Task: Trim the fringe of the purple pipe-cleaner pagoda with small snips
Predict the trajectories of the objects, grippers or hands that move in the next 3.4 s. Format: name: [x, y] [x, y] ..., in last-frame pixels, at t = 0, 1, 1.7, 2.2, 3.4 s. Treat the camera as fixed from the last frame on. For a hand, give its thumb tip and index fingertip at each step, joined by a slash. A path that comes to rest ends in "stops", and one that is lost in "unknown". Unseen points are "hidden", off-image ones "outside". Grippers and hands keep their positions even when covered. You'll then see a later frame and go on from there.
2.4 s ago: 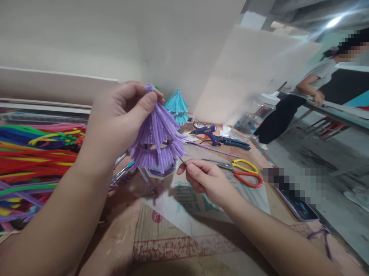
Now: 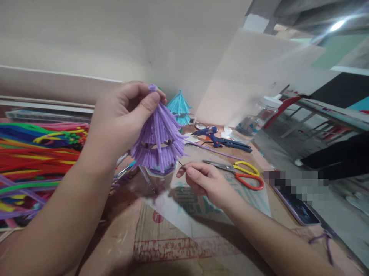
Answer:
right hand: [184, 167]/[179, 178] [192, 164]/[184, 179] stops

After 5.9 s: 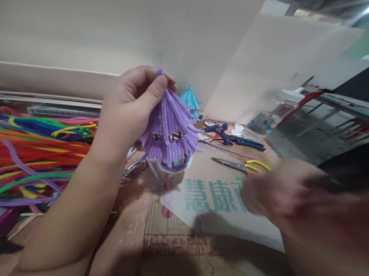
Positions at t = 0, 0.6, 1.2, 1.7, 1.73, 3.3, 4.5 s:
purple pipe-cleaner pagoda: [170, 129] [180, 144] [177, 139] [172, 130] [173, 130] hidden [179, 134]
small dark snips: hidden [223, 148] [225, 151] [198, 158] [198, 158] [197, 162] [198, 158]
left hand: [166, 77]/[176, 87] [190, 111]/[189, 119] [186, 100]/[187, 112] [168, 73]/[176, 91] [169, 74]/[176, 92] unknown

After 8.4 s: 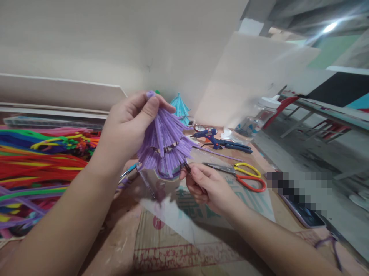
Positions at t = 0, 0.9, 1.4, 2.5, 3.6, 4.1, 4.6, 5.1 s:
left hand: [159, 96]/[171, 110] [163, 94]/[172, 108] [169, 99]/[176, 112] [167, 99]/[174, 113] [165, 100]/[176, 114] [166, 101]/[177, 115] [164, 93]/[171, 110] [164, 98]/[173, 112]

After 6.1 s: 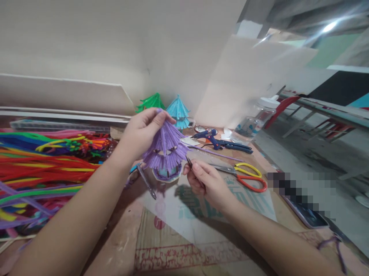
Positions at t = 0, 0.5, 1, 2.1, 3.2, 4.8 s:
purple pipe-cleaner pagoda: [166, 150] [170, 156] [174, 152] hidden [172, 149] [174, 151]
small dark snips: [192, 167] [211, 155] [208, 148] [187, 173] stops
left hand: [171, 111]/[173, 122] [148, 158]/[139, 138] [178, 172]/[175, 158] unknown
right hand: [191, 162]/[185, 174] [211, 147]/[202, 158] [211, 151]/[198, 159] [189, 173]/[183, 183] stops

